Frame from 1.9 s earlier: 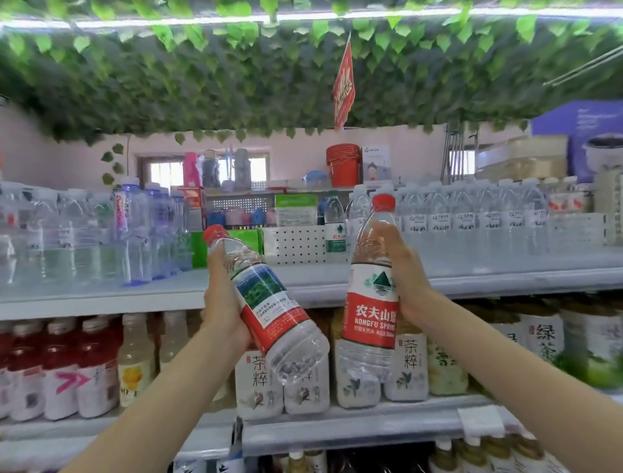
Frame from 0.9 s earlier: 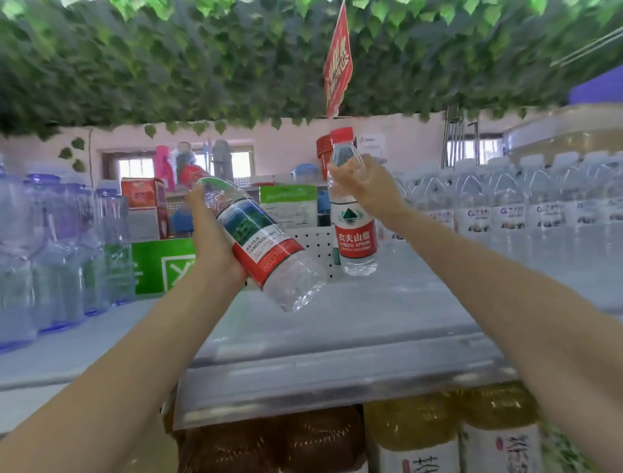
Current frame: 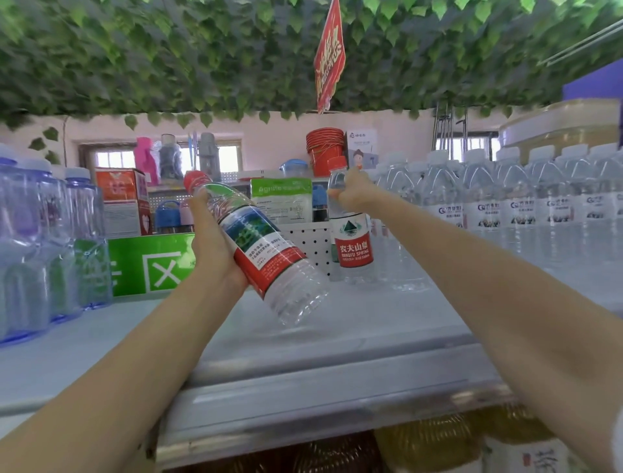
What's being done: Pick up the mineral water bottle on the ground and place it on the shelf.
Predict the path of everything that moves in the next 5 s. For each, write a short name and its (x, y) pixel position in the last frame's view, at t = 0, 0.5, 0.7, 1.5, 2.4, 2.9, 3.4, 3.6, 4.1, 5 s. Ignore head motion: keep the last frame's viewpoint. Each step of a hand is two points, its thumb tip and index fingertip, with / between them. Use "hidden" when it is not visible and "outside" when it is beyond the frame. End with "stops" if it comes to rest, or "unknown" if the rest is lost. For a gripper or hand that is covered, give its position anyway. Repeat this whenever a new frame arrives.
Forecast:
red-capped water bottle: (261, 249) (263, 249) (264, 250) (335, 152) (322, 209) (374, 220) (370, 222) (373, 222) (370, 220) (363, 221)
left hand: (213, 182)/(248, 204) (220, 184)/(250, 207) (223, 183)/(250, 208) (271, 44)/(368, 65) (310, 120)/(302, 141) (339, 227)/(289, 175) (346, 280)/(306, 238) (329, 280)/(310, 241) (330, 282)/(314, 245) (330, 281)/(318, 241)
right hand: (323, 197)/(340, 181) (347, 263)/(330, 195) (348, 267)/(331, 200) (402, 262)/(309, 263) (316, 275)/(340, 218) (337, 263)/(376, 229) (344, 266)/(400, 194) (354, 282)/(385, 173) (364, 286)/(356, 197) (352, 278)/(343, 213)

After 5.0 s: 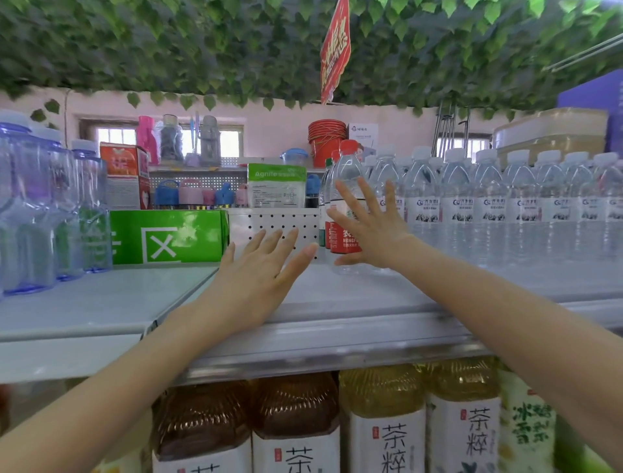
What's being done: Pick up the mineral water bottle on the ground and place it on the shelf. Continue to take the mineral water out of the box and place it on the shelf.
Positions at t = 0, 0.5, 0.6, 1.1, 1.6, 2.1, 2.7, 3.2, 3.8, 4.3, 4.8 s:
left hand: (307, 254)/(301, 221) (315, 249)/(297, 216) (328, 253)/(304, 219) (426, 362)/(380, 306) outside outside outside outside outside outside outside
right hand: (333, 259)/(328, 199) (353, 220)/(354, 197) (366, 226)/(368, 204) (469, 365)/(442, 297) outside outside outside outside outside outside outside

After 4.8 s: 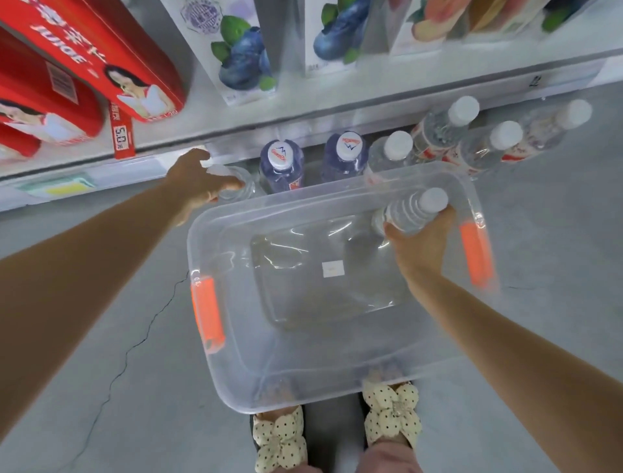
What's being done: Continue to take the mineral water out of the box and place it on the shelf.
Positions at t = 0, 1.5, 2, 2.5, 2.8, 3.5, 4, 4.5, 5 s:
white-capped clear water bottle: (409, 212) (341, 22) hidden hidden hidden hidden hidden hidden hidden

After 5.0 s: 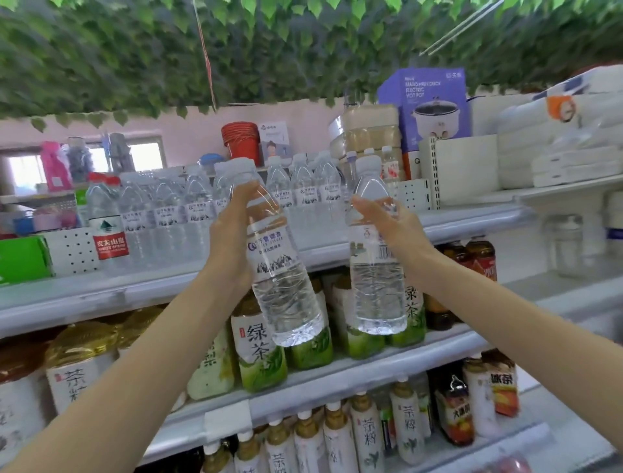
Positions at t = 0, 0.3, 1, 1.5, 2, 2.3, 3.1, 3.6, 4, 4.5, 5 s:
white-capped clear water bottle: (273, 256) (305, 210) (334, 184) (329, 194) (327, 198) (328, 198) (341, 190) (370, 166) (366, 188) (352, 189) (355, 189)
white-capped clear water bottle: (376, 249) (405, 206) (371, 169) (353, 189) (352, 188) (356, 187) (361, 179) (361, 179) (361, 179) hidden hidden
left hand: (262, 182)/(268, 194) (280, 152)/(291, 164) (313, 148)/(317, 155) (308, 162)/(315, 168) (304, 165)/(311, 171) (304, 166)/(315, 173) (324, 148)/(324, 156) (359, 129)/(350, 137) (363, 194)/(330, 189) (370, 211)/(345, 187) (365, 208)/(340, 184)
right hand: (356, 194)/(366, 199) (389, 160)/(399, 162) (353, 144)/(370, 141) (349, 212)/(360, 191) (346, 214)/(357, 188) (353, 224)/(355, 168) (354, 169)/(356, 159) (368, 199)/(369, 171) (360, 214)/(364, 195) (349, 215)/(361, 192) (358, 227)/(357, 172)

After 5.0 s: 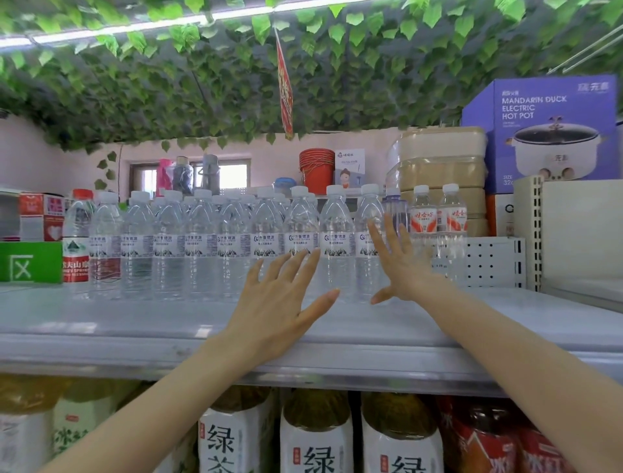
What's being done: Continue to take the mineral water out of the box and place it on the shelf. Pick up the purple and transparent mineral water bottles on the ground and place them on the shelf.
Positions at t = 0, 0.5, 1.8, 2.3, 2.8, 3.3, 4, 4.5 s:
right hand: (367, 303)/(374, 220) (357, 233)/(365, 219) unknown

